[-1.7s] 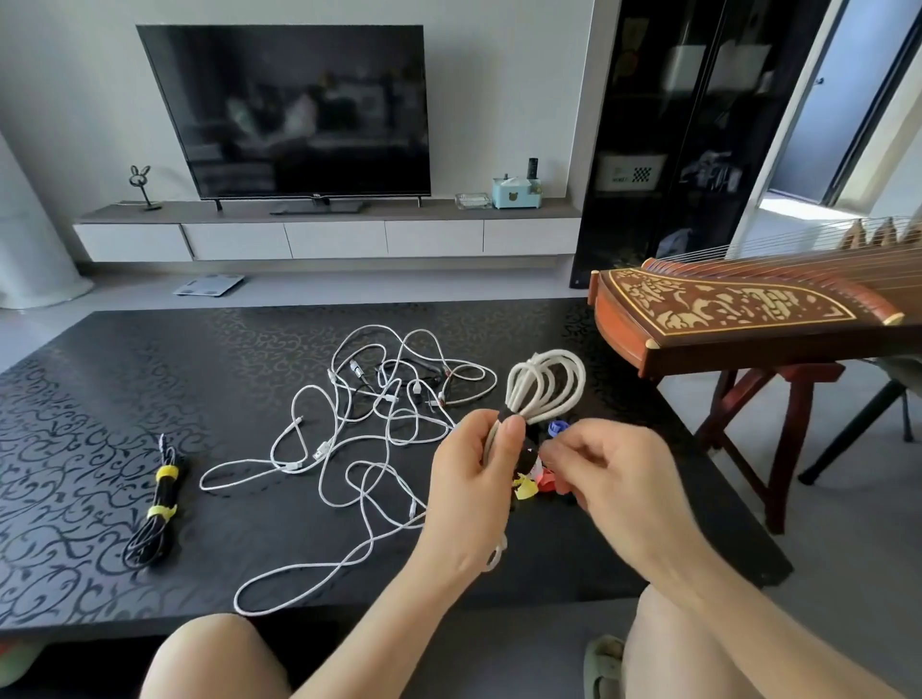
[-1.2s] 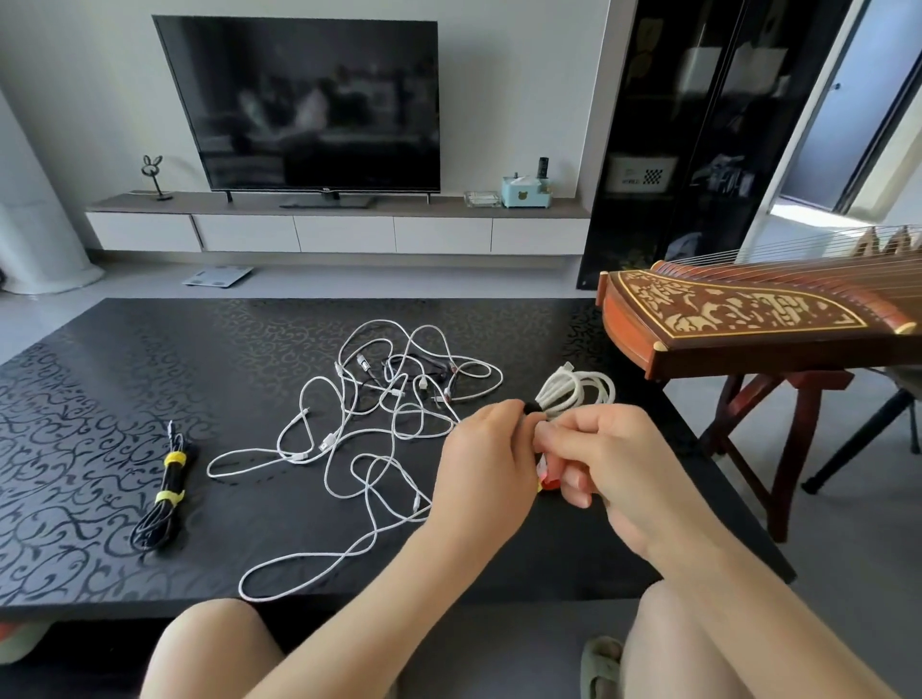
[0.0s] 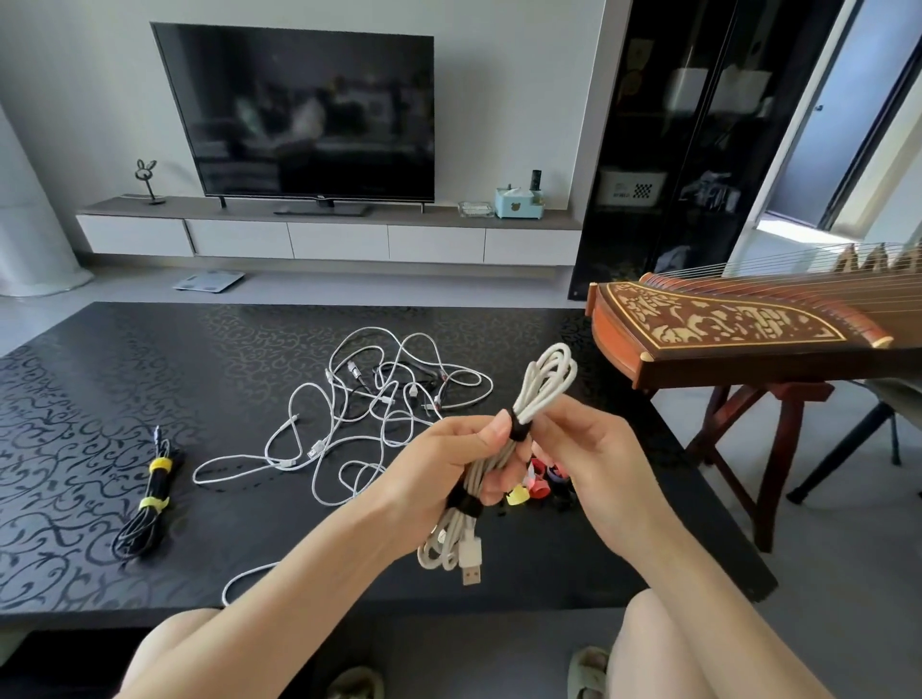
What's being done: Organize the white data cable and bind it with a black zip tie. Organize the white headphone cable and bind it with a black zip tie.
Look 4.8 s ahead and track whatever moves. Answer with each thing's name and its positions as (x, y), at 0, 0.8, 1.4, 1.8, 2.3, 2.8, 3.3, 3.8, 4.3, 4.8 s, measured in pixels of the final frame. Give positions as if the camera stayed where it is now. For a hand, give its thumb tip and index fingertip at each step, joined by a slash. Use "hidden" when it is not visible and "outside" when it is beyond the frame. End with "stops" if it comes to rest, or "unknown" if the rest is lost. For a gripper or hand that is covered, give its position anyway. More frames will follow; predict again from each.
coiled off-white cable with black ties: (497, 454) (467, 405) (134, 482) (121, 463) (96, 497) stops
white data cable: (245, 575) (245, 575) (245, 575) (245, 575) (335, 416) (354, 98) (369, 1) (391, 180) (295, 140) (288, 325)
left hand: (515, 415)/(531, 460) (470, 404)/(481, 460) (174, 472)/(148, 496) (135, 481)/(126, 485) (337, 427)/(332, 393) (359, 268)/(374, 276) (367, 172)/(383, 184) (380, 210)/(402, 223) (313, 201)/(340, 229) (322, 297)/(386, 323)
right hand: (528, 415)/(502, 419) (481, 406)/(471, 421) (366, 475)/(352, 489) (310, 542)/(314, 515) (372, 418)/(371, 429) (430, 105)/(423, 108) (457, 14)/(448, 0) (411, 180)/(415, 193) (396, 214)/(370, 241) (335, 306)/(341, 379)

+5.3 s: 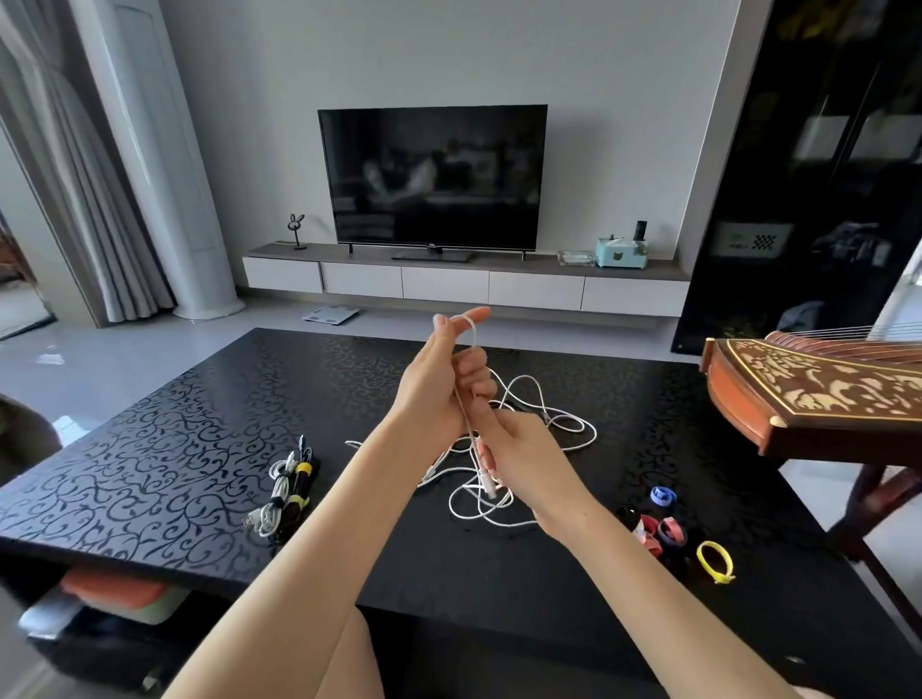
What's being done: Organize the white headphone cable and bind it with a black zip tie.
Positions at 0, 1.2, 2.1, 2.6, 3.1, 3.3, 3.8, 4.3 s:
white data cable: (467, 396) (380, 347) (503, 341) (520, 365) (492, 329) (476, 330) (522, 397) (561, 430)
left hand: (445, 310)/(490, 316) (411, 172)/(417, 224) (507, 339)/(504, 375) (536, 332)/(554, 357) (506, 284)/(505, 316) (471, 276)/(480, 304) (527, 341)/(536, 420) (556, 407)/(534, 459)
right hand: (469, 393)/(473, 457) (472, 309)/(468, 319) (555, 291)/(559, 322) (556, 289)/(553, 311) (524, 347)/(504, 368) (467, 458)/(455, 455) (538, 421)/(543, 387) (528, 433)/(560, 426)

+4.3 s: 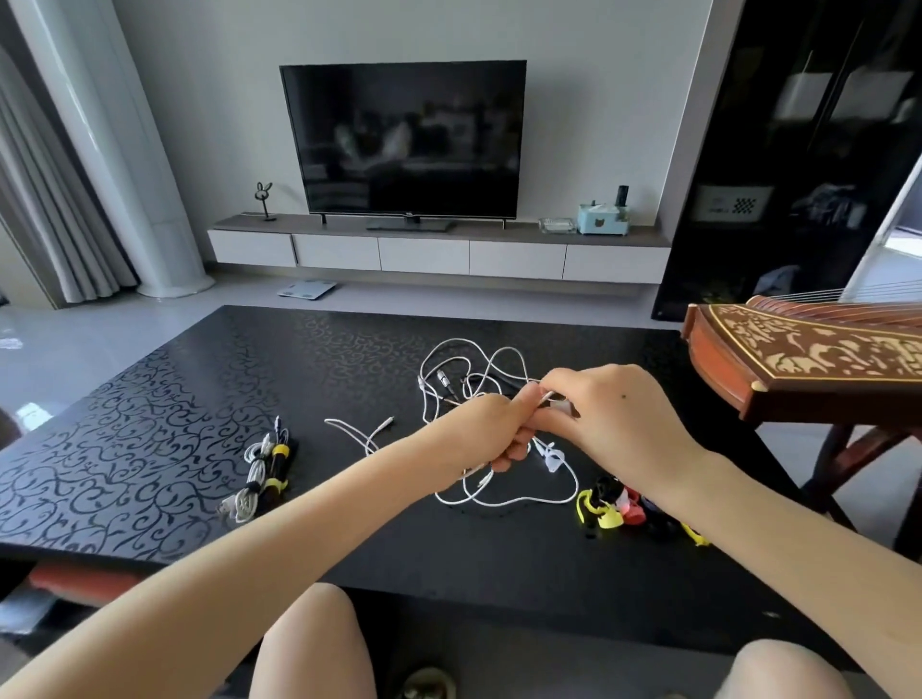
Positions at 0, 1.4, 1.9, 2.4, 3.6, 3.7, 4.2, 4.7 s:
white data cable: (547, 405) (619, 583) (567, 527) (608, 517) (619, 549) (624, 546) (587, 499) (587, 541)
black velcro cable tie: hidden (686, 503) (678, 497) (651, 507) (647, 510) (627, 516) (613, 537) (623, 526)
left hand: (541, 380)/(519, 436) (597, 570)/(594, 602) (589, 505)/(583, 516) (639, 511)/(628, 531) (631, 513)/(637, 582) (629, 508)/(626, 557) (568, 480)/(580, 506) (589, 503)/(587, 526)
right hand: (513, 410)/(545, 400) (604, 586)/(587, 569) (658, 519)/(661, 506) (634, 534)/(639, 536) (620, 514)/(647, 554) (615, 530)/(610, 544) (600, 531)/(589, 570) (631, 504)/(630, 483)

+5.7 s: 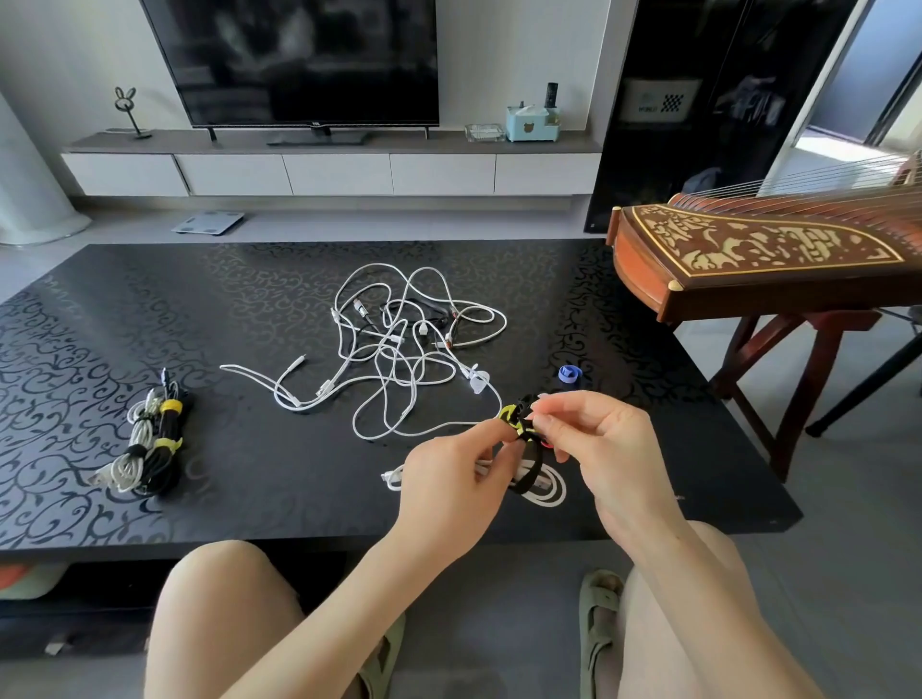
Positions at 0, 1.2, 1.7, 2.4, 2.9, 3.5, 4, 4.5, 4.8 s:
white data cable: (511, 477) (467, 497) (504, 473) (554, 435) (557, 425) (562, 465) (588, 516) (539, 512) (546, 505)
black velcro cable tie: (530, 450) (543, 427) (537, 445) (556, 470) (554, 463) (558, 469) (569, 486) (565, 510) (576, 498)
left hand: (513, 439)/(516, 448) (524, 437)/(510, 466) (530, 460)/(521, 467) (526, 458)/(531, 453) (529, 411)/(521, 444) (540, 445)/(526, 448) (559, 503)/(527, 499) (536, 504)/(503, 484) (564, 488)/(518, 475)
right hand: (532, 414)/(526, 407) (593, 405)/(565, 421) (546, 465)/(548, 465) (556, 481)/(589, 505) (552, 479)/(605, 509) (570, 481)/(559, 497) (543, 438)/(540, 424) (594, 543)/(578, 558) (599, 553)/(568, 570)

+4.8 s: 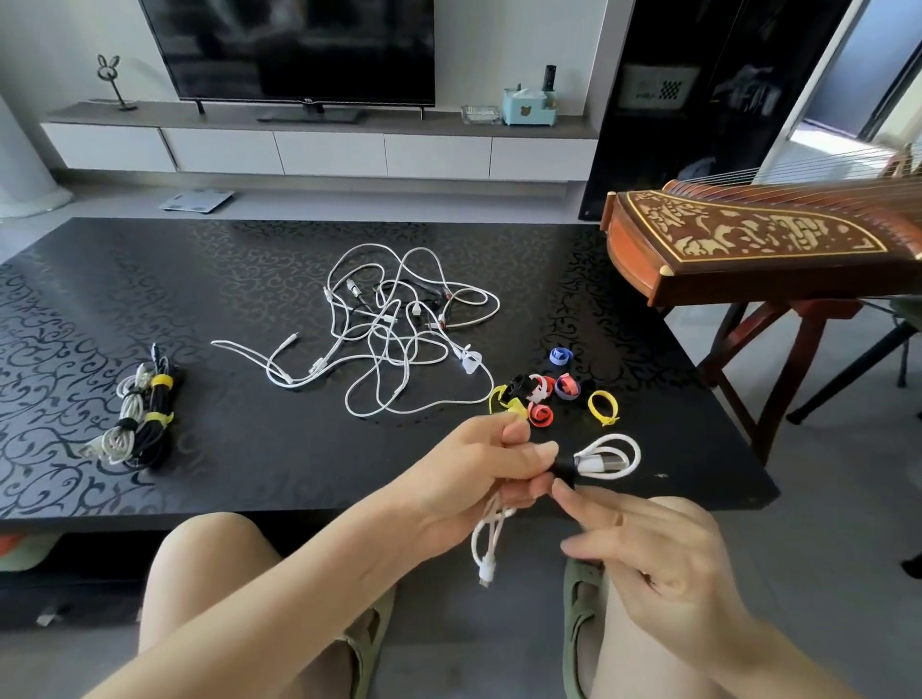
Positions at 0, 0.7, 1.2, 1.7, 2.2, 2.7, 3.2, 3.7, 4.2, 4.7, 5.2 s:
white data cable: (536, 473) (568, 502) (567, 503) (476, 499) (463, 499) (428, 487) (529, 387) (488, 391) (444, 384) (479, 367) (500, 366)
black velcro cable tie: (565, 467) (552, 491) (543, 497) (524, 469) (526, 479) (517, 473) (515, 454) (514, 438) (446, 414) (476, 402) (494, 421)
black velcro cable tie: hidden hidden hidden hidden hidden hidden (520, 385) (520, 385) (516, 389) (519, 366) (539, 366)
left hand: (554, 458)/(510, 444) (533, 483)/(500, 461) (514, 482)/(498, 479) (494, 484)/(465, 449) (496, 474)/(486, 444) (509, 451)/(514, 424) (462, 383)/(480, 406) (497, 365)/(505, 376) (469, 363)/(451, 360) (507, 345)/(507, 365) (532, 366)/(527, 366)
right hand: (585, 518)/(555, 534) (575, 447)/(520, 465) (513, 460)/(511, 482) (525, 461)/(518, 471) (514, 483)/(525, 472) (507, 477)/(534, 484) (525, 419)/(543, 455) (497, 436)/(501, 461) (520, 378)/(513, 372) (533, 361)/(520, 367) (550, 364)/(542, 365)

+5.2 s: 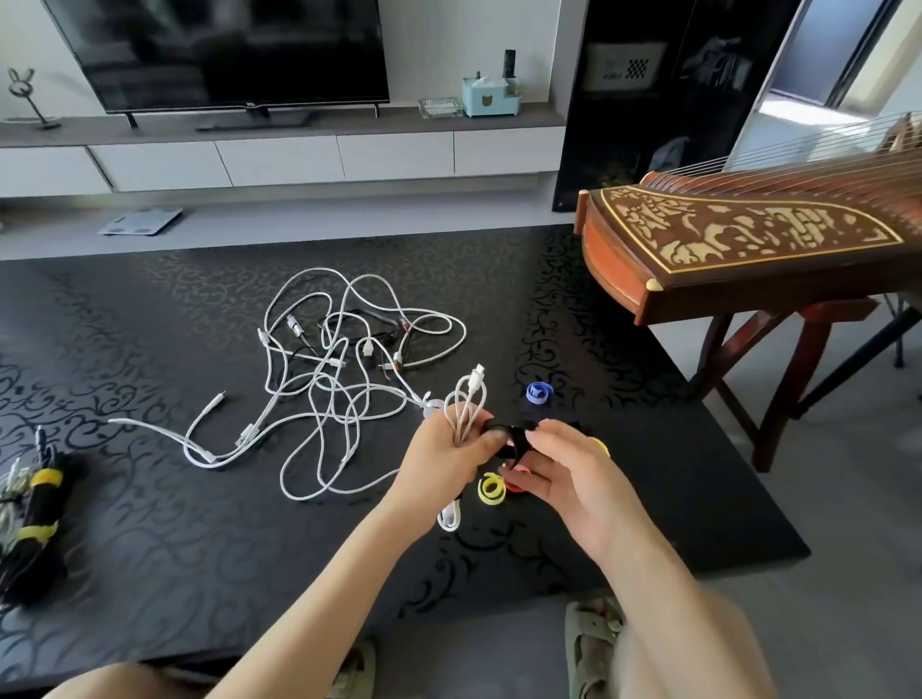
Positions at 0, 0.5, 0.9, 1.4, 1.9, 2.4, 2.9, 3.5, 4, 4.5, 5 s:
white data cable: (460, 440) (448, 463) (493, 527) (466, 485) (481, 514) (475, 480) (394, 499) (399, 490) (374, 537) (387, 569) (435, 524)
black velcro cable tie: (457, 513) (482, 548) (505, 581) (465, 560) (484, 583) (438, 574) (394, 566) (401, 560) (381, 609) (363, 671) (372, 628)
black velcro cable tie: (509, 440) (507, 472) (558, 487) (546, 453) (546, 489) (542, 467) (451, 479) (451, 474) (467, 481) (449, 552) (511, 444)
black velcro cable tie: hidden hidden hidden (602, 497) (560, 554) (707, 588) (562, 442) hidden hidden hidden hidden
left hand: (501, 433)/(493, 439) (477, 455)/(465, 492) (526, 492)/(503, 498) (535, 448)/(537, 466) (542, 490)/(525, 519) (500, 488)/(480, 521) (443, 470)/(401, 488) (447, 452)/(404, 473) (424, 472)/(405, 504) (451, 548)/(425, 579) (452, 452)/(496, 527)
right hand: (523, 433)/(513, 435) (549, 459)/(538, 451) (585, 451)/(577, 444) (558, 461)/(558, 465) (563, 454)/(548, 493) (616, 474)/(648, 559) (571, 461)/(559, 450) (502, 454)/(491, 458) (524, 484)/(507, 491) (480, 537)/(451, 547) (525, 457)/(537, 501)

